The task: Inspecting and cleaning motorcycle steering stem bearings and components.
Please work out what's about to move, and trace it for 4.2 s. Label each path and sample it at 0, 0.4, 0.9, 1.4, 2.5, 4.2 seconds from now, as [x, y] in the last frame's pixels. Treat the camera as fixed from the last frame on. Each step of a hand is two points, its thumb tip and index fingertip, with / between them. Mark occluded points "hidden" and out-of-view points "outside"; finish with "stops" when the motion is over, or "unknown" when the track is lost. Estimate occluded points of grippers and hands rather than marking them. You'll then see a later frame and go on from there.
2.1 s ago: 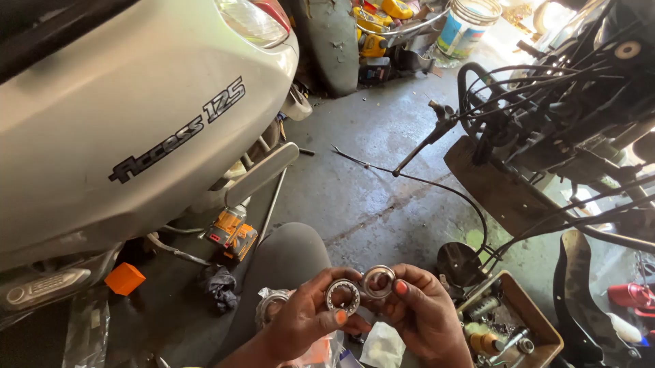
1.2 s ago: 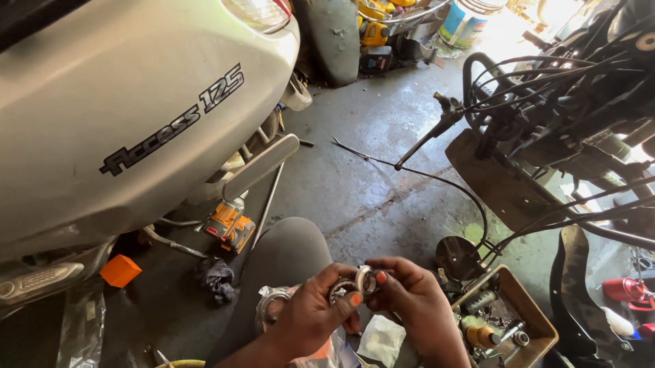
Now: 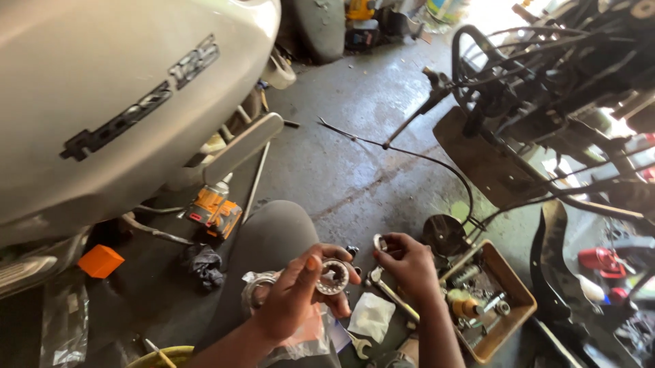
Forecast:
caged ball bearing ring: [331, 277] [340, 271] [345, 269] [342, 269] [337, 275] hidden
steel bearing race ring: [381, 243] [366, 268] [361, 268] hidden [354, 254] hidden
steering stem with black yoke: hidden [358, 287] [358, 287] [358, 287] [375, 250] [372, 276]
left hand: [311, 257]/[346, 258] [318, 253]/[351, 255] [325, 253]/[356, 255] [322, 252]/[353, 253] [342, 270]/[353, 268] [299, 274]/[344, 261]
right hand: [376, 254]/[383, 240] [361, 277]/[367, 262] [358, 277]/[366, 259] [360, 281]/[368, 258] [397, 235]/[402, 237] unknown

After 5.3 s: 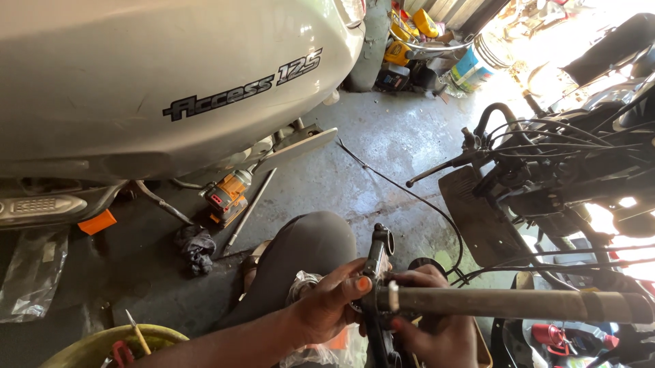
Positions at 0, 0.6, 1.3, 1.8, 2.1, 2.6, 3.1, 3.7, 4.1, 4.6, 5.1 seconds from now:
caged ball bearing ring: hidden hidden hidden hidden hidden hidden [376, 273] [358, 272] [354, 268] [364, 266] [349, 260]
steel bearing race ring: [393, 297] [382, 295] [382, 298] [503, 304] [560, 306] outside [593, 284] [360, 257] hidden hidden hidden
steering stem with black yoke: [461, 302] [463, 302] [462, 303] [464, 303] [465, 304] [465, 302] [475, 296] [409, 291] [381, 289] [357, 288] [357, 288]
left hand: [362, 277]/[387, 274] [362, 275]/[387, 274] [361, 278]/[386, 274] [362, 279]/[386, 270] [362, 278]/[390, 269] [367, 263]/[388, 259] [377, 247]/[386, 263] [345, 231]/[373, 260] [344, 225]/[370, 257] [350, 225]/[377, 253] [334, 236]/[357, 252]
right hand: [391, 322]/[398, 278] [380, 324]/[389, 278] [380, 324]/[392, 278] [497, 327]/[502, 282] outside/[635, 278] outside [587, 296]/[573, 282] [352, 253]/[361, 253] [346, 260]/[348, 264] [384, 261]/[386, 263] [364, 265]/[368, 265]

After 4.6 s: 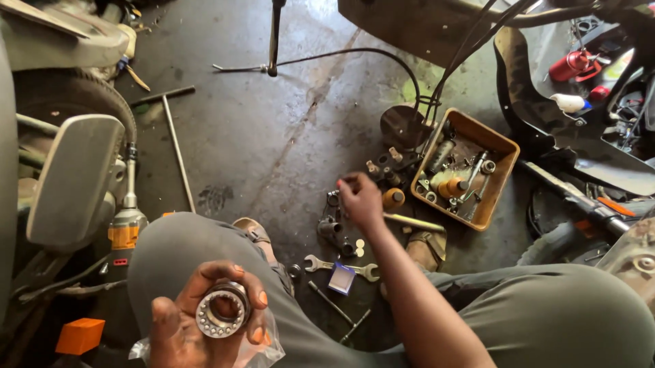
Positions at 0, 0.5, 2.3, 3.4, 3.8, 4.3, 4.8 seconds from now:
caged ball bearing ring: [221, 312] [174, 348] [139, 301] outside outside outside [179, 349]
clear plastic parts bag with orange label: [251, 346] [251, 346] [251, 346] [251, 346] [251, 346] [251, 346] [268, 348]
left hand: [149, 300]/[237, 271] [120, 352]/[176, 328] [30, 313]/[125, 283] outside/[170, 339] outside/[155, 341] outside/[153, 347] [211, 341]/[210, 326]
right hand: [338, 184]/[343, 181] [270, 259]/[277, 251] [298, 362]/[290, 342] [250, 361]/[244, 330] [256, 353]/[251, 321] [287, 303]/[291, 277] [294, 338]/[302, 323]

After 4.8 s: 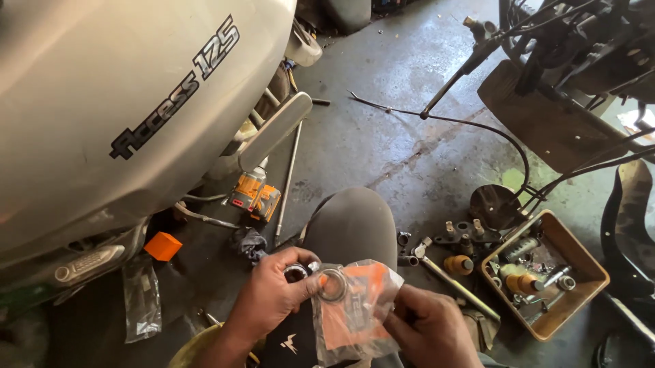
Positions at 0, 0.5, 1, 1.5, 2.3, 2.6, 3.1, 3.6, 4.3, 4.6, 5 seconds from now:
caged ball bearing ring: [296, 273] [294, 267] [293, 261] [297, 264] [302, 268] [305, 269] [296, 263] [296, 265] [278, 259] stops
clear plastic parts bag with orange label: [353, 310] [357, 304] [358, 299] [357, 301] [361, 298] [360, 297] [353, 293] [355, 296] [342, 286] stops
steel bearing race ring: hidden hidden hidden hidden hidden hidden [361, 286] [371, 277] [443, 292] [440, 291] [438, 268]
left hand: [324, 278]/[320, 268] [317, 268]/[320, 268] [316, 264]/[319, 264] [318, 266]/[321, 264] [325, 269]/[325, 268] [328, 270]/[328, 270] [319, 262]/[319, 264] [318, 264]/[317, 266] [299, 260]/[300, 256] stops
right hand: [379, 311]/[387, 303] [390, 315]/[397, 295] [403, 305]/[407, 300] [378, 307]/[383, 286] [357, 291]/[356, 267] [351, 289]/[364, 267] [356, 288]/[358, 266] [366, 273]/[363, 262] [444, 283]/[440, 265] [445, 283]/[441, 263] [442, 277]/[437, 240]

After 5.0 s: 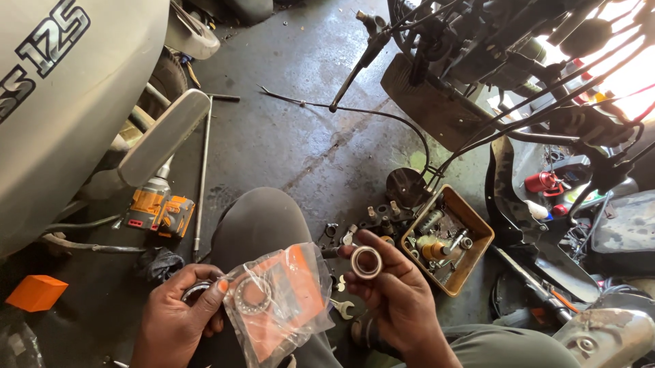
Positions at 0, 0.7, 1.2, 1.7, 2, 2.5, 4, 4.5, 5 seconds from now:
caged ball bearing ring: [200, 290] [191, 286] [183, 289] [183, 290] [181, 293] [184, 289] hidden [155, 286] [191, 282]
clear plastic parts bag with orange label: [276, 302] [269, 297] [262, 298] [265, 298] [262, 301] [264, 299] [220, 277] [232, 284] [267, 292]
steel bearing race ring: [366, 263] [352, 246] [341, 246] [341, 245] [339, 245] [341, 245] hidden hidden hidden
left hand: [225, 281]/[226, 281] [216, 280]/[217, 278] [208, 282]/[209, 278] [209, 283]/[209, 279] [206, 285]/[207, 281] [210, 282]/[211, 279] [168, 272]/[169, 267] [178, 281]/[172, 277] [214, 278]/[212, 275]
right hand: [371, 271]/[363, 234] [347, 254]/[352, 233] [345, 263]/[349, 241] [336, 257]/[344, 234] [333, 254]/[340, 236] [331, 254]/[339, 236] [347, 249]/[346, 239] [346, 246]/[347, 238] [349, 224]/[352, 225]

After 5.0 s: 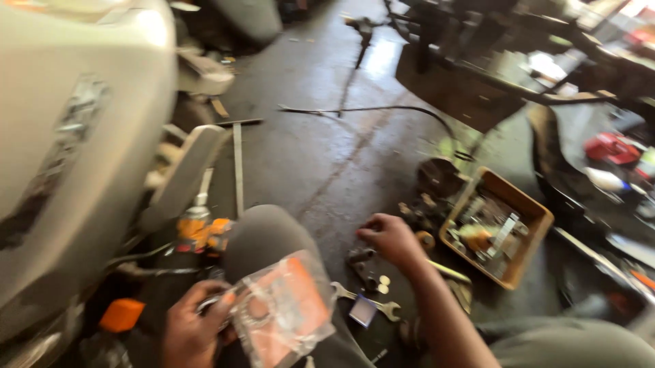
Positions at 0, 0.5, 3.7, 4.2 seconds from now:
caged ball bearing ring: [210, 302] [201, 316] hidden [350, 274]
clear plastic parts bag with orange label: [281, 307] [284, 325] hidden hidden
left hand: [229, 297]/[229, 293] [222, 308]/[226, 307] unknown
right hand: [360, 233]/[364, 233] [314, 308]/[299, 296] [364, 291]/[350, 270] [420, 249]/[413, 245]

